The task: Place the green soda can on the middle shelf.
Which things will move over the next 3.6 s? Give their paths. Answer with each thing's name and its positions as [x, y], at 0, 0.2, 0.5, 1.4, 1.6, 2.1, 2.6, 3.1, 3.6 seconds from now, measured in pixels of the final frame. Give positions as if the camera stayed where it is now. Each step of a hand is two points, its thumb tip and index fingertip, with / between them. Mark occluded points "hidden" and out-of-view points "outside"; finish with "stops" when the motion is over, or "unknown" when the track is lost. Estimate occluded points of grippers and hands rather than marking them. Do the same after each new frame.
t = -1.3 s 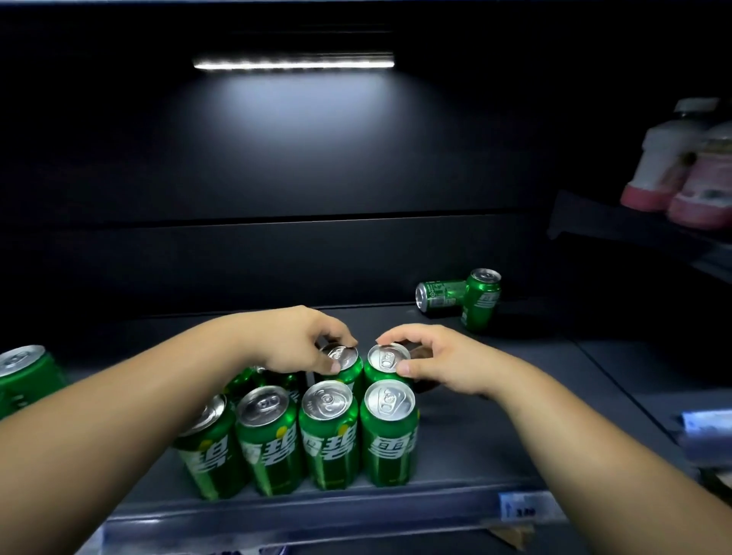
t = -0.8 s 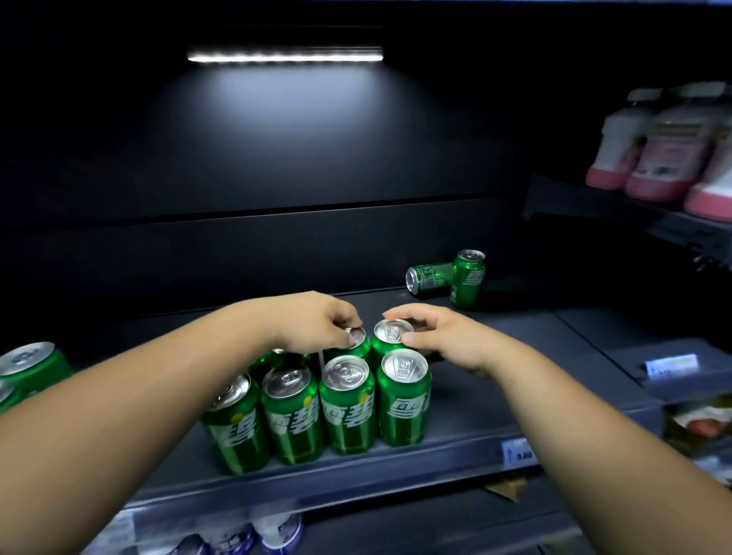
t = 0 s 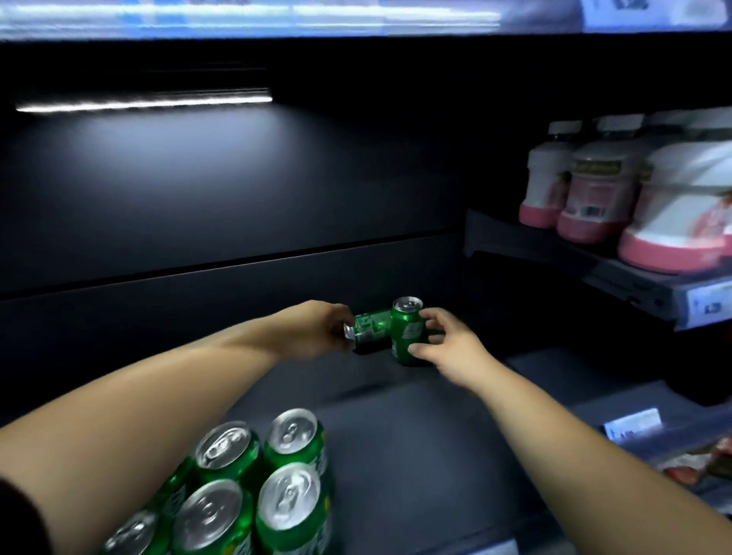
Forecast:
green soda can: [369, 328] [372, 324] [379, 321] [377, 344] [372, 362] [388, 447] [387, 467] [363, 455] [364, 445]
green soda can: [407, 331] [408, 324] [413, 323] [433, 335] [426, 357] [443, 426] [444, 452] [428, 479] [383, 497]
left hand: [351, 345]/[345, 335] [373, 341]/[368, 319] [383, 335]/[380, 301] [377, 345]/[385, 313] [371, 368]/[375, 325] [352, 433]/[402, 404] [397, 455]/[391, 411] [347, 430]/[373, 399] outside/[344, 415]
right hand: [409, 348]/[416, 316] [407, 331]/[418, 292] [409, 328]/[418, 288] [432, 336]/[434, 293] [426, 357]/[423, 310] [446, 431]/[439, 370] [444, 458]/[450, 414] [440, 491]/[433, 440] [387, 522]/[387, 456]

